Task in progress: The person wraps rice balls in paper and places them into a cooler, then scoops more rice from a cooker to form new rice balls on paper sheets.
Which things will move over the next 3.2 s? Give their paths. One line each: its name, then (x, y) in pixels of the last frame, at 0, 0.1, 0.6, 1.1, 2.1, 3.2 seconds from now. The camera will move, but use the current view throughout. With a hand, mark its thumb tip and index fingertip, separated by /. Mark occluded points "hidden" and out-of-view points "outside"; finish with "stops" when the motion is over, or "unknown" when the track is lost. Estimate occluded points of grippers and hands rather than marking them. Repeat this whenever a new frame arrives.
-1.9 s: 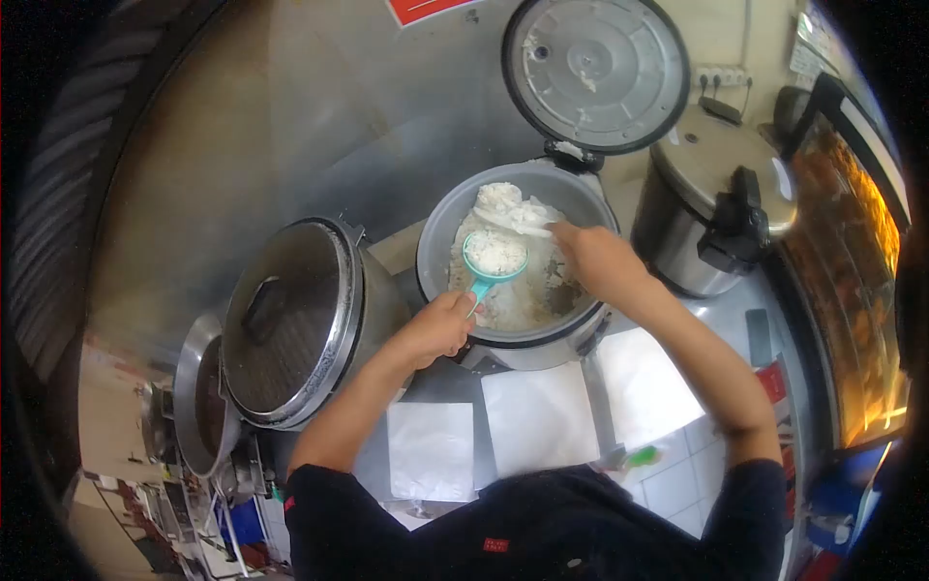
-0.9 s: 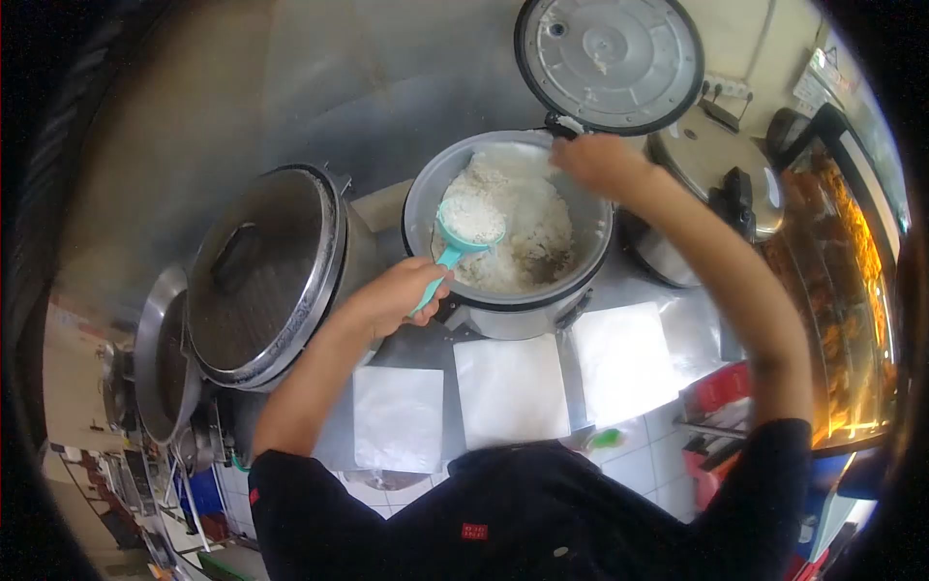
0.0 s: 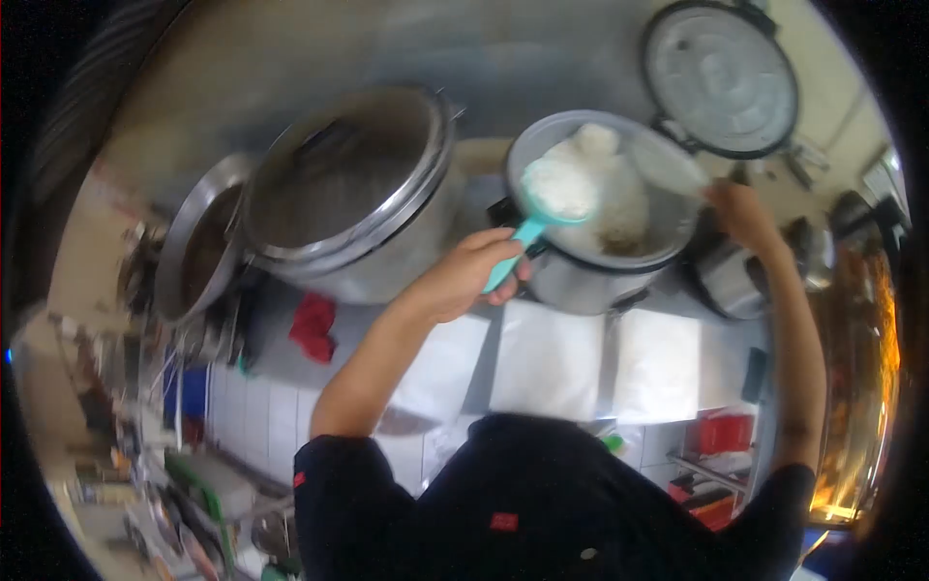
teal plastic rice scoop: (552, 205) (520, 253) (400, 381) (420, 361) (614, 178) (626, 261)
white slotted rice paddle: (668, 166) (683, 154) (673, 252) (685, 267) (725, 238) (728, 240)
white rice ball: (560, 187) (532, 228) (406, 373) (425, 359) (480, 316) (480, 316)
left hand: (518, 243)/(534, 247) (486, 304)/(510, 300) (414, 409)/(405, 397) (417, 402)/(408, 374) (586, 178)/(592, 161) (577, 251)/(576, 249)
right hand: (707, 192)/(714, 203) (718, 206)/(715, 211) (693, 310)/(673, 321) (693, 325)/(673, 330) (689, 266)/(686, 259) (689, 264)/(688, 255)

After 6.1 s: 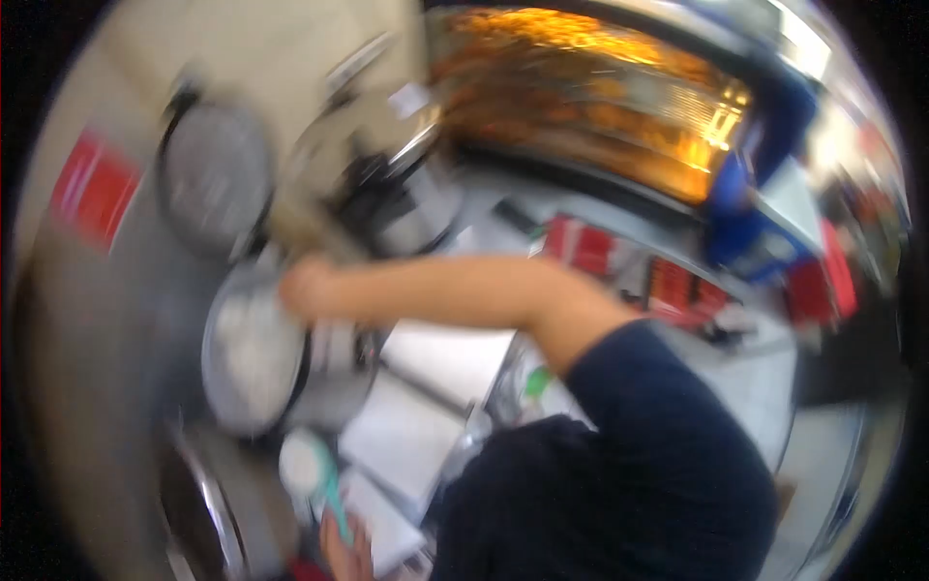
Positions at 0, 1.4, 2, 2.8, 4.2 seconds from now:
teal plastic rice scoop: (312, 471) (356, 448) (263, 311) (312, 337) (265, 365)
white slotted rice paddle: hidden (324, 314) (311, 303) (327, 294) (309, 281)
white rice ball: (300, 462) hidden (402, 440) stops
left hand: (329, 515)/(337, 501) (377, 479)/(347, 473) (259, 332)/(261, 332) (302, 367)/(304, 366) (246, 387)/(256, 397)
right hand: (308, 308)/(304, 302) (358, 348)/(360, 354) (335, 355)/(333, 356) (322, 352)/(323, 353) (328, 322)/(329, 326)

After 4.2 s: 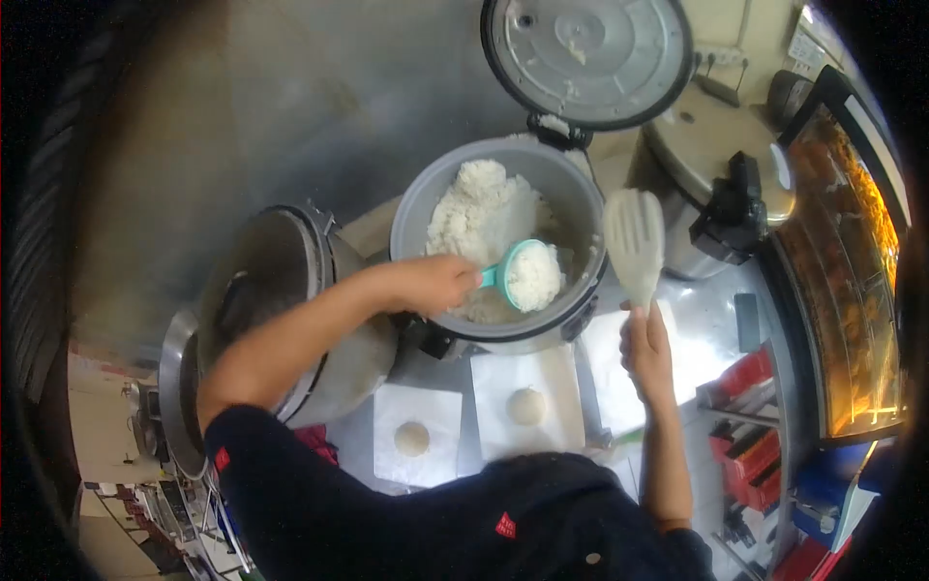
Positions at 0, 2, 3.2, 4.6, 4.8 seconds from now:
teal plastic rice scoop: (523, 276) (427, 203) (633, 363) (556, 232) (556, 232)
white slotted rice paddle: (636, 244) (613, 324) stops
white rice ball: (534, 275) (468, 221) hidden (638, 365) (638, 365)
white wrapping paper sheet: (621, 370) (621, 370) (621, 370) (641, 361) (641, 362)
left hand: (481, 280)/(474, 293) (433, 306)/(450, 295) (639, 441)/(627, 404) (630, 428)/(625, 391) (630, 421)/(626, 388)
right hand: (637, 310)/(622, 305) (495, 347)/(471, 349) (653, 404)/(649, 375) (665, 406)/(668, 389) (651, 419)/(656, 401)

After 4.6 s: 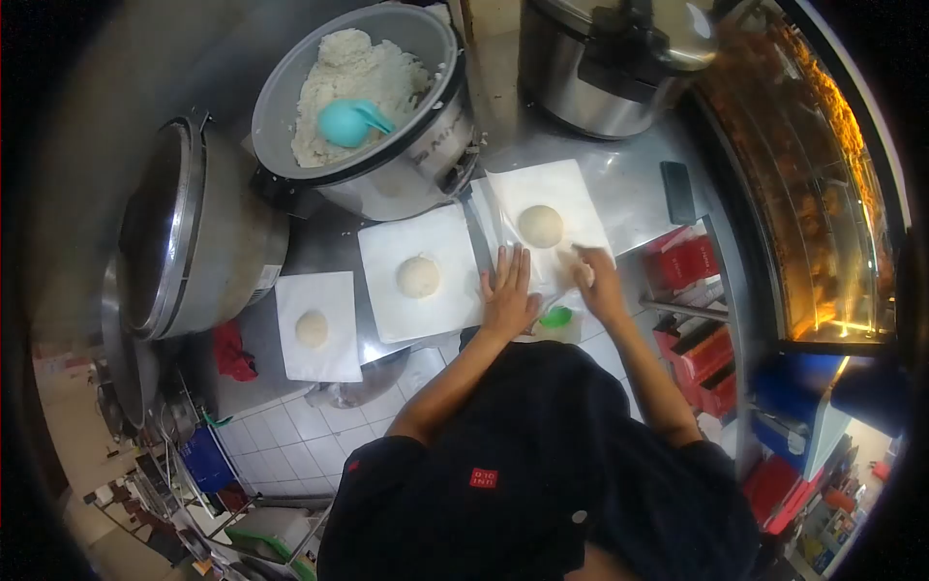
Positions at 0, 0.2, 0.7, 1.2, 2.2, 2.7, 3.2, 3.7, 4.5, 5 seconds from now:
left hand: (538, 297)/(524, 251) (537, 289)/(525, 247) (541, 275)/(537, 266) (503, 283)/(513, 272) (513, 261)/(502, 254) (496, 230)/(498, 242) (498, 224)/(495, 233) (500, 218)/(493, 193) (519, 236)/(507, 210) (570, 280)/(554, 233)
right hand: (575, 270)/(576, 248) (563, 287)/(565, 265) (569, 278)/(570, 265) (605, 261)/(597, 253) (601, 238)/(599, 240) (598, 233)/(595, 237) (597, 231)/(597, 234) (551, 197)/(545, 176) (553, 196)/(547, 187) (560, 209)/(555, 205)

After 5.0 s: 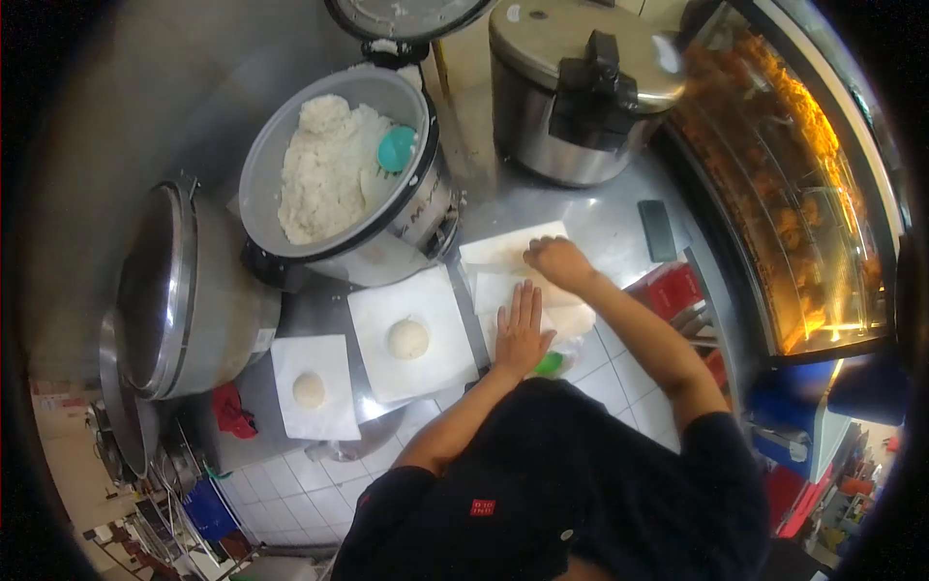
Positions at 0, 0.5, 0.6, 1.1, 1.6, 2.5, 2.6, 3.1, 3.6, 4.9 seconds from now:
white rice ball: hidden hidden hidden (530, 285) (528, 281) (528, 286) (530, 282) (522, 278) (502, 279) (537, 282)
white wrapping paper sheet: (520, 272) (524, 295) (526, 297) (529, 285) (527, 280) (528, 286) (530, 282) (522, 277) (502, 278) (537, 282)
left hand: (554, 333)/(535, 290) (537, 323)/(529, 301) (533, 315)/(529, 293) (500, 309)/(510, 294) (509, 281)/(510, 269) (519, 299)/(513, 276) (526, 289)/(517, 269) (494, 258)/(511, 257) (500, 266)/(494, 263) (434, 395)/(384, 379)
right hand: (540, 265)/(535, 261) (537, 298)/(533, 287) (540, 299)/(534, 285) (556, 304)/(554, 298) (547, 285)/(545, 261) (549, 311)/(550, 282) (552, 311)/(551, 279) (535, 296)/(512, 273) (512, 313)/(508, 272) (762, 389)/(790, 365)

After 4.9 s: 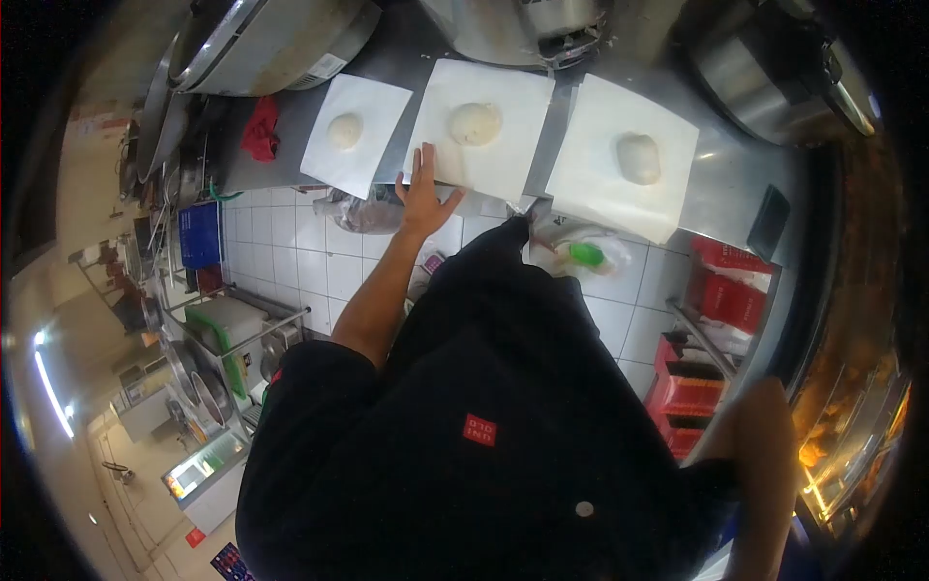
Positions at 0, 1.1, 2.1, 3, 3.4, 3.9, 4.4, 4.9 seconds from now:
white wrapping paper sheet: (479, 128) (479, 128) (482, 117) (484, 119) (481, 119) (477, 117) (473, 118) (464, 141)
left hand: (464, 192)/(425, 147) (448, 180)/(444, 143) (416, 121)/(421, 122) (422, 103)/(424, 113) (421, 90)/(414, 74) (429, 103)/(424, 78) (451, 163)/(459, 135) (474, 178)/(468, 133)
right hand: (805, 447)/(844, 452) (492, 186)/(502, 173) (515, 156)/(519, 154) (522, 141)/(529, 144) (525, 128)/(534, 135) (482, 97)/(486, 81) (483, 99)/(487, 89) (474, 134)/(474, 128)

